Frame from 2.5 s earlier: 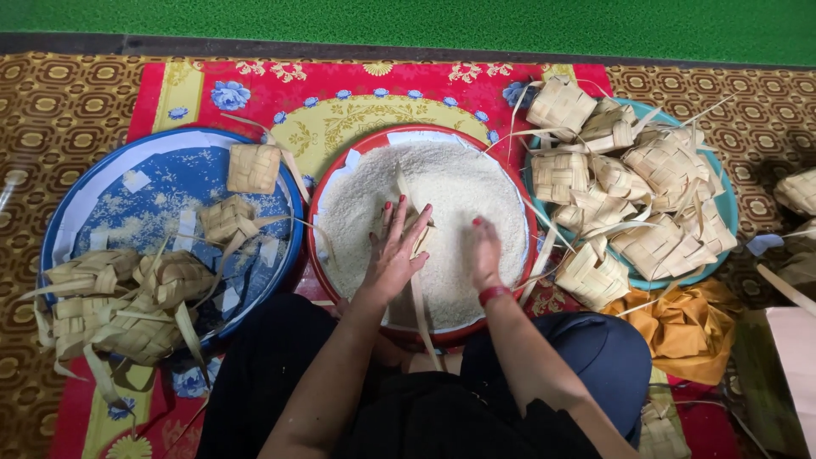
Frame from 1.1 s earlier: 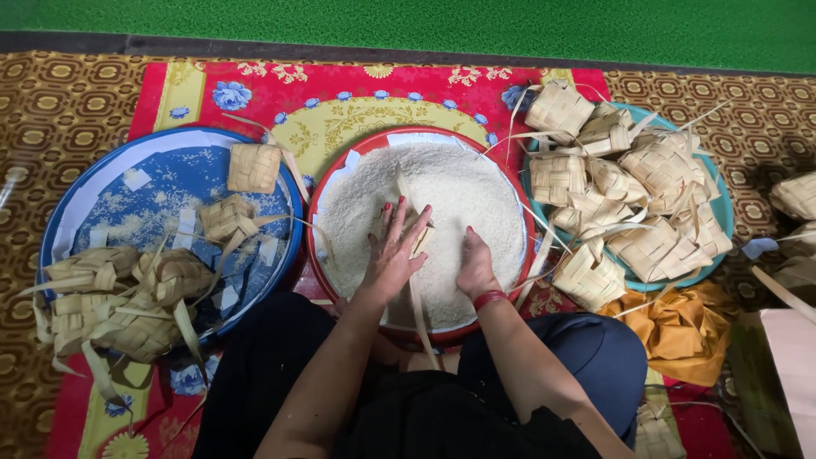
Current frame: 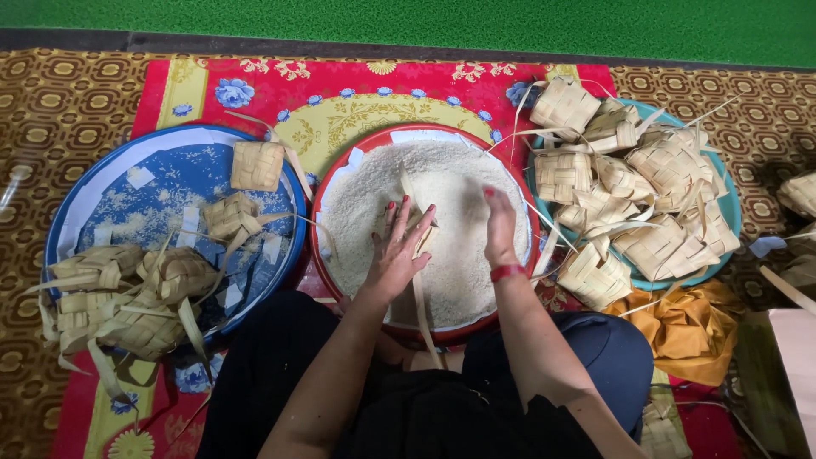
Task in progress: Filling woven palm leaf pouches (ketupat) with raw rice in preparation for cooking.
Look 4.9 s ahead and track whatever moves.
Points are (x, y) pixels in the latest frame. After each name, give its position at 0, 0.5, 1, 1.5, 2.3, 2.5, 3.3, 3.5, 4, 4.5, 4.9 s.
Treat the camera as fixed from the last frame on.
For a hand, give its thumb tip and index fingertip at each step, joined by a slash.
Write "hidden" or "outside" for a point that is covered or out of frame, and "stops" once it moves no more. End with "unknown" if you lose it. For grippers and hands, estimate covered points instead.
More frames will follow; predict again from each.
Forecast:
right hand: (486, 195)/(483, 184) (486, 206)/(465, 202) (506, 134)/(482, 145) (474, 230)/(463, 233) (503, 139)/(480, 155) (494, 153)/(467, 163) (487, 173)/(469, 174) (498, 142)/(478, 152) (481, 163)/(457, 167) (467, 220)/(453, 221) (498, 144)/(479, 154)

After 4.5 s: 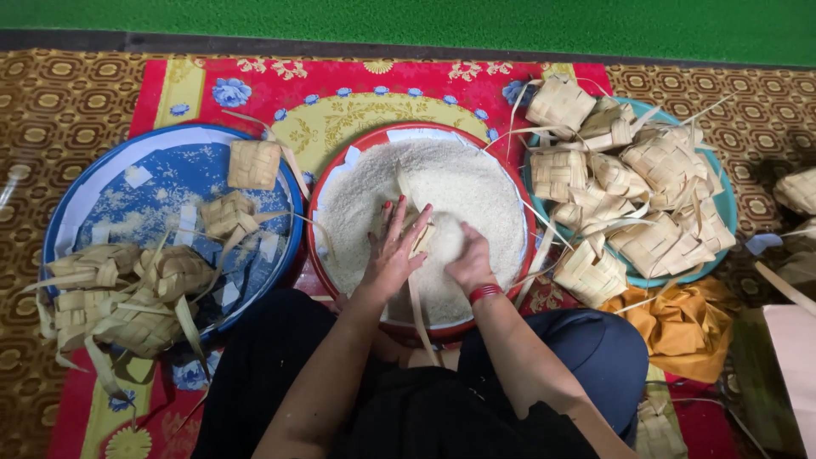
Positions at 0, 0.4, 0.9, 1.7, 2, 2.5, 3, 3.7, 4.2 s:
woven palm leaf pouch: (414, 235) (412, 237) (417, 237) (419, 254) (424, 250) (403, 250) (411, 251) (428, 259) (424, 243)
left hand: (423, 254)/(430, 207) (424, 256)/(432, 210) (426, 259)/(418, 194) (406, 206)/(404, 205) (438, 240)/(419, 204) (403, 201)/(414, 206) (376, 188)/(403, 198) (420, 194)/(438, 211) (456, 254)/(413, 200)
right hand: (465, 222)/(452, 223) (495, 147)/(475, 156) (424, 246)/(421, 244) (435, 232)/(436, 238) (439, 217)/(438, 227) (484, 226)/(465, 225) (460, 227)/(455, 213) (428, 268)/(431, 212) (456, 269)/(448, 216)

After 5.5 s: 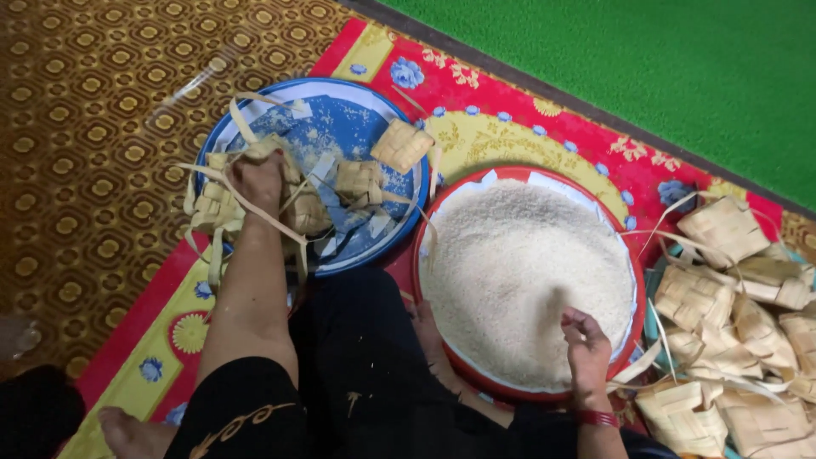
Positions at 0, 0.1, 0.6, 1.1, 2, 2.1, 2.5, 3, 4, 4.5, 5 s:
woven palm leaf pouch: (270, 163) (272, 157) (308, 193) stops
woven palm leaf pouch: (685, 418) (685, 418) (685, 418) (685, 418) (685, 418) (685, 418) (685, 418) (718, 424) (590, 353) (574, 367) (572, 326)
small woven palm leaf pouch: (360, 182) (360, 182) (360, 182) (354, 190) (399, 203) (402, 203) (422, 215) stops
left hand: (276, 150)/(255, 160) (275, 155)/(253, 156) (377, 227)/(374, 210) (362, 200)/(354, 190) (434, 222)/(425, 210) (445, 227)/(437, 214) (516, 286)/(515, 266) (574, 321)/(578, 294) (586, 408)/(585, 299) (585, 413)/(588, 333) (582, 371)/(581, 301)
right hand: (568, 328)/(566, 312) (534, 330)/(542, 304) (505, 328)/(501, 308) (566, 338)/(580, 322) (596, 328)/(626, 323) (592, 327)/(625, 322) (739, 368)/(762, 360) (731, 412)/(765, 415) (629, 331)/(626, 319) (612, 349)/(611, 341) (555, 341)/(592, 319)

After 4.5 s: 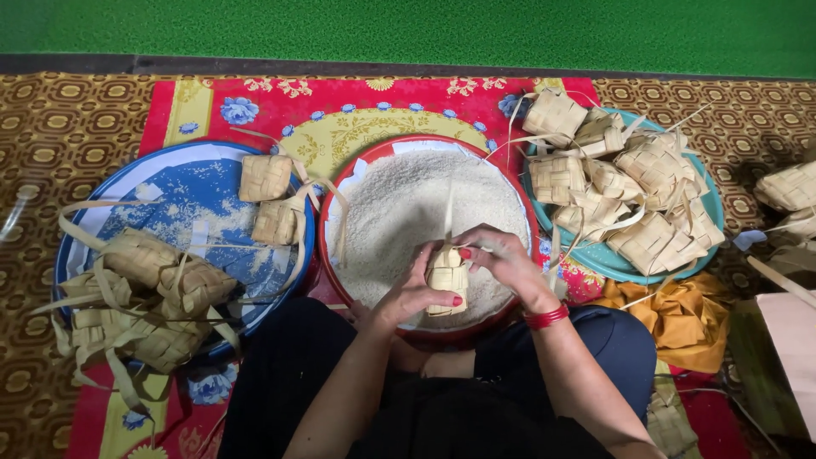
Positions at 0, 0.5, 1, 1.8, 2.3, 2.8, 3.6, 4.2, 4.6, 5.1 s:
woven palm leaf pouch: (446, 280) (437, 251) (460, 276) (453, 262) (428, 285) (411, 278) (431, 279) (414, 266) (426, 281) (424, 270)
left hand: (465, 310)/(448, 249) (457, 280)/(428, 227) (434, 260)/(447, 246) (472, 282)/(442, 228) (403, 236)/(421, 240) (368, 239)/(378, 238) (442, 287)/(424, 238) (426, 259)/(413, 242) (447, 283)/(426, 247) (433, 291)/(420, 230)
right hand: (460, 250)/(458, 245) (426, 269)/(447, 237) (471, 273)/(467, 232) (465, 225)/(465, 221) (432, 224)/(426, 197) (422, 289)/(428, 253) (439, 266)/(436, 243) (427, 298)/(414, 292) (441, 265)/(434, 247) (445, 262)/(439, 237)

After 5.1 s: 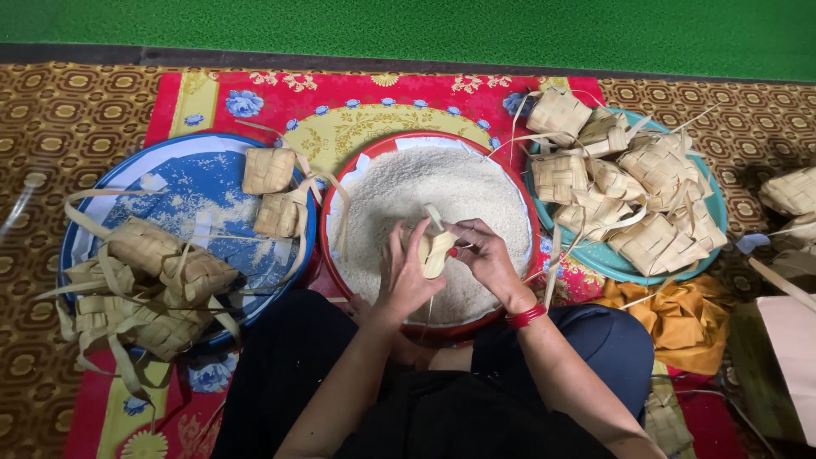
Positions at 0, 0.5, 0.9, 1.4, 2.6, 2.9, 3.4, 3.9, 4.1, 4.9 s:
woven palm leaf pouch: (431, 254) (429, 255) (425, 254) (418, 249) (414, 265) (413, 264) (417, 262) (424, 265) (421, 269) (415, 272)
left hand: (439, 276)/(427, 216) (440, 273)/(444, 224) (437, 277)/(450, 237) (433, 264)/(406, 209) (409, 249)/(403, 202) (408, 252)/(395, 207) (408, 253)/(394, 203) (422, 261)/(417, 212) (420, 252)/(414, 212) (406, 246)/(417, 241)
right hand: (452, 248)/(446, 223) (449, 251)/(442, 233) (452, 251)/(445, 233) (444, 267)/(441, 246) (432, 278)/(426, 271) (432, 283)/(423, 262) (434, 275)/(417, 257) (444, 258)/(437, 252) (441, 264)/(432, 262) (423, 290)/(414, 294)

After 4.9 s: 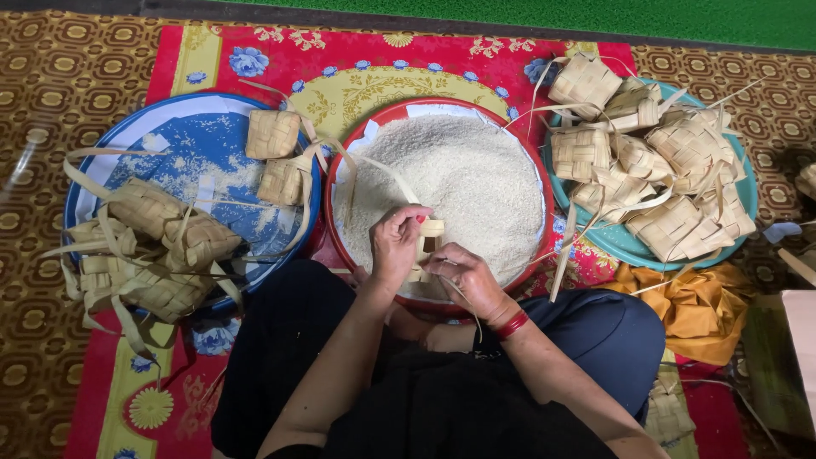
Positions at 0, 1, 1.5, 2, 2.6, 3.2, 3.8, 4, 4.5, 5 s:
woven palm leaf pouch: (426, 249) (431, 259) (429, 258) (439, 252) (437, 250) (429, 240) (431, 230) stops
left hand: (417, 220)/(429, 215) (435, 231)/(456, 221) (441, 232)/(457, 213) (448, 240)/(455, 208) (442, 234)/(459, 202) (445, 236)/(444, 197) (448, 237)/(447, 193) stops
right hand: (433, 268)/(424, 271) (448, 243)/(448, 237) (448, 244)/(447, 240) (454, 246)/(453, 238) (455, 242)/(450, 231) (475, 235)/(487, 214) (493, 175)/(480, 178) (498, 171)/(479, 178) (490, 220)/(477, 220) (507, 172)/(487, 170)

